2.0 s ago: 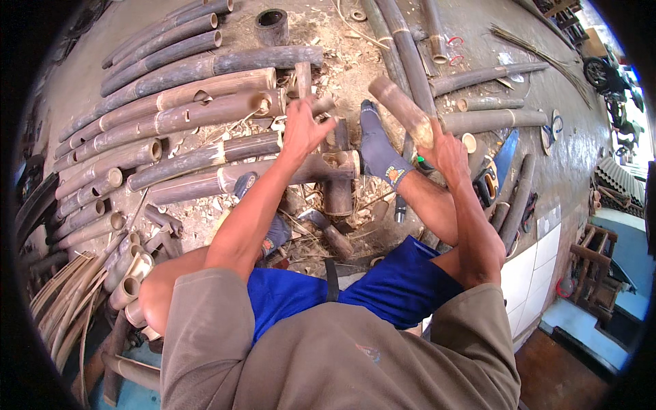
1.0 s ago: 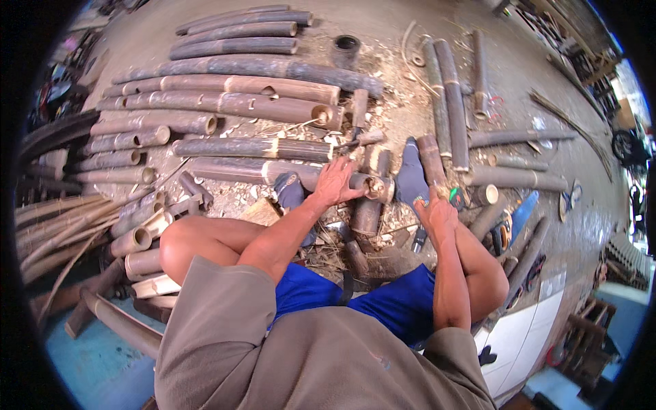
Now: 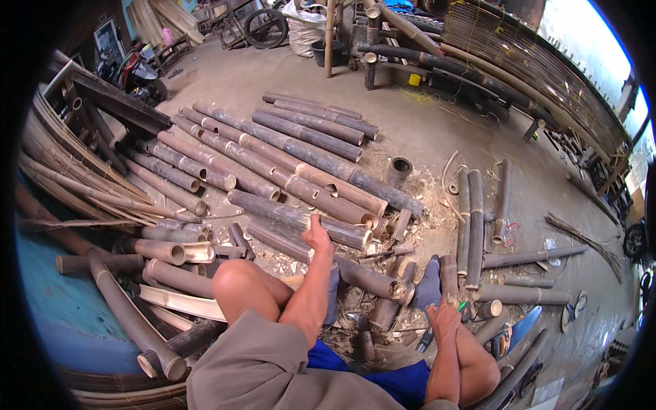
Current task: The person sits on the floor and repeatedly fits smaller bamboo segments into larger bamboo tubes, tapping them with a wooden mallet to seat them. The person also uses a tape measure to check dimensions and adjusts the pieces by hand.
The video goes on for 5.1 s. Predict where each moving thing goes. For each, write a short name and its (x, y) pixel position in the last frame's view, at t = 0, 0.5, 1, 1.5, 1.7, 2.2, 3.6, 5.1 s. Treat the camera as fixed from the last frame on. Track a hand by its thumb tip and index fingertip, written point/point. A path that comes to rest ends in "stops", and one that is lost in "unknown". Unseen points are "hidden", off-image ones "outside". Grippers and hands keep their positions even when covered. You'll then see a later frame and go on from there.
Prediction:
dark bamboo pole with trimmed end: (299, 219) (302, 163) (390, 188) (435, 213) (451, 216) (430, 193) (428, 189) (434, 189)
left hand: (318, 215)/(314, 221) (344, 196)/(329, 183) (421, 239)/(402, 207) (442, 266)/(429, 231) (450, 266)/(439, 227) (434, 256)/(419, 220) (424, 267)/(414, 239) (424, 271)/(408, 239)
right hand: (429, 307)/(444, 299) (418, 327)/(430, 315) (382, 351)/(397, 339) (377, 351)/(391, 339) (374, 351)/(388, 340) (358, 342)/(370, 331) (353, 340)/(362, 333) (355, 342)/(364, 336)

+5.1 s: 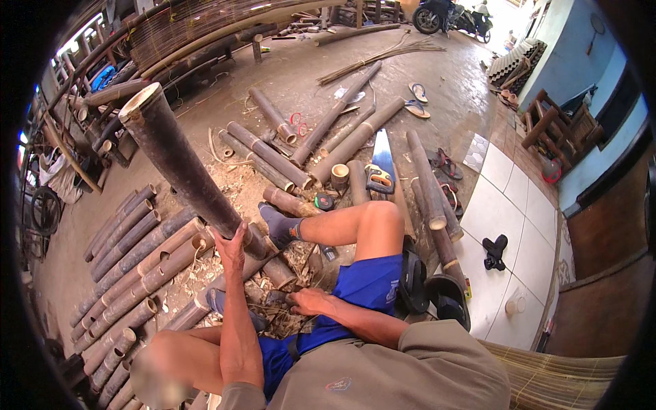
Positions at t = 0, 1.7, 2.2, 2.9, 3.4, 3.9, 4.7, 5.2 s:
dark bamboo pole with trimmed end: (193, 174) (191, 177) (188, 177) (184, 191) (176, 286) (186, 295) stops
wooden-handled carving knife: (284, 298) (285, 301) (284, 298) (289, 298) (297, 298) (297, 299) (278, 264) (279, 255)
left hand: (245, 221)/(220, 219) (245, 224)/(228, 220) (243, 223)/(225, 217) (240, 227)/(221, 223) (173, 273)/(186, 283) (186, 273)/(172, 286) (272, 262)/(257, 256) (276, 256)/(257, 256)
right hand: (294, 310)/(295, 300) (293, 313)/(292, 302) (291, 312)/(290, 299) (301, 310)/(304, 300) (307, 303)/(308, 292) (306, 310)/(308, 295) (273, 279)/(277, 273) (280, 269)/(283, 268)

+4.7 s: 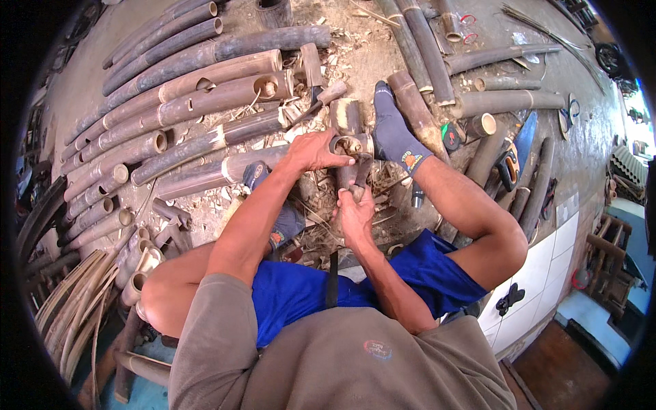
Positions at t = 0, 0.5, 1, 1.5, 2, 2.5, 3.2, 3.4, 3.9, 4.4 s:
wooden-handled carving knife: (361, 180) (370, 173) (376, 158) (369, 147) (341, 178) (310, 162) (368, 173) (372, 164) (364, 147) (338, 166)
left hand: (350, 166)/(331, 139) (359, 161)/(332, 140) (359, 154)/(331, 146) (358, 153)/(333, 142) (335, 168)/(332, 137) (333, 155)/(330, 135) (358, 160)/(326, 140) (358, 155)/(325, 144) (356, 159)/(331, 144) (333, 167)/(318, 147)
right hand: (341, 190)/(348, 183) (358, 186)/(360, 183) (376, 172)/(382, 169) (378, 159)/(378, 145) (332, 190)/(344, 179) (316, 133)/(312, 142) (361, 186)/(365, 178) (374, 179)/(376, 172) (374, 161)/(373, 150) (322, 170)/(324, 175)

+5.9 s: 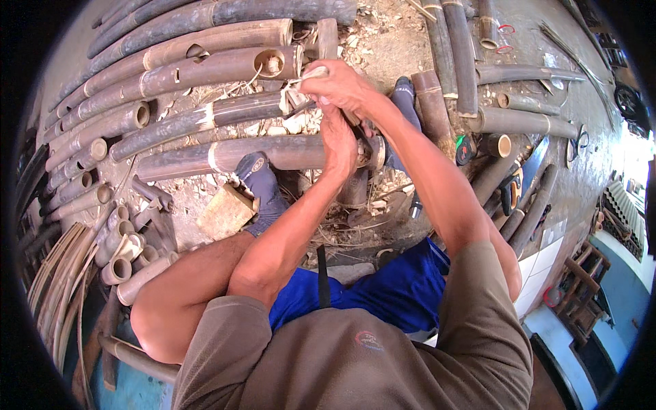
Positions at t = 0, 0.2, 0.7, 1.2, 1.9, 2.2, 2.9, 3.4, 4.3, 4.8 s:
wooden-handled carving knife: (346, 113) (359, 109) (395, 131) (395, 163) (330, 100) (309, 114) (339, 126) (391, 125) (351, 117) (295, 162)
left hand: (320, 95)/(359, 107) (336, 88)/(370, 111) (398, 101)/(393, 129) (420, 148)/(390, 161) (314, 106)/(344, 124) (308, 130)/(321, 123) (315, 111)/(344, 112) (393, 94)/(394, 136) (354, 96)/(352, 121) (294, 159)/(312, 149)
right hand: (303, 87)/(307, 80) (321, 77)/(324, 79) (393, 82)/(392, 85) (428, 126)/(424, 130) (309, 86)/(320, 76) (287, 111)/(296, 96) (296, 103)/(299, 81) (394, 80)/(406, 80) (340, 69)/(341, 65) (265, 168)/(257, 150)

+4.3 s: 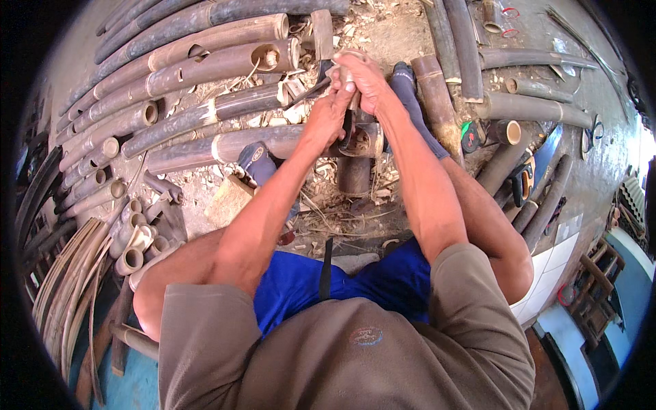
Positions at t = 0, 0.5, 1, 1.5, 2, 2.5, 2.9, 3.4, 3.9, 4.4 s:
wooden-handled carving knife: (352, 106) (299, 153) (421, 158) (353, 175) (380, 156) (375, 131) (353, 163) (332, 183) (331, 213) (339, 218)
left hand: (351, 84)/(353, 110) (294, 148)/(314, 138) (457, 98)/(420, 109) (345, 155)/(343, 114) (370, 145)/(341, 124) (369, 139)/(343, 122) (340, 158)/(331, 122) (340, 147)/(328, 123) (288, 84)/(246, 80) (205, 98)/(210, 121)
right hand: (336, 58)/(338, 55) (265, 157)/(259, 141) (421, 158)/(444, 138) (333, 178)/(346, 166) (372, 176)/(378, 164) (387, 153)/(395, 147) (339, 181)/(344, 176) (344, 143)/(339, 148) (338, 225)/(345, 205) (444, 129)/(460, 127)

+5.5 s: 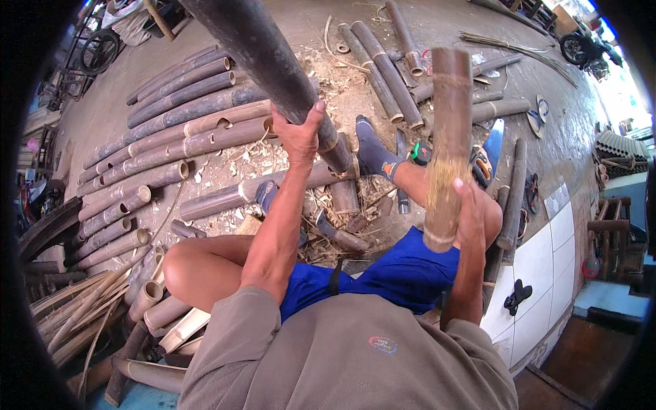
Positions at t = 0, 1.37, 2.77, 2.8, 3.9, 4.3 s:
short thick bamboo mallet: (448, 149) (610, 90) (610, 103) (612, 96) (410, 134) (410, 134)
dark bamboo pole with trimmed end: (272, 67) (344, 69) (335, 69) (334, 67) (305, 68) (321, 71)
left hand: (319, 101)/(290, 88) (368, 108)/(335, 85) (361, 120)/(332, 100) (361, 120)/(331, 100) (339, 125)/(315, 109) (350, 117)/(324, 103)

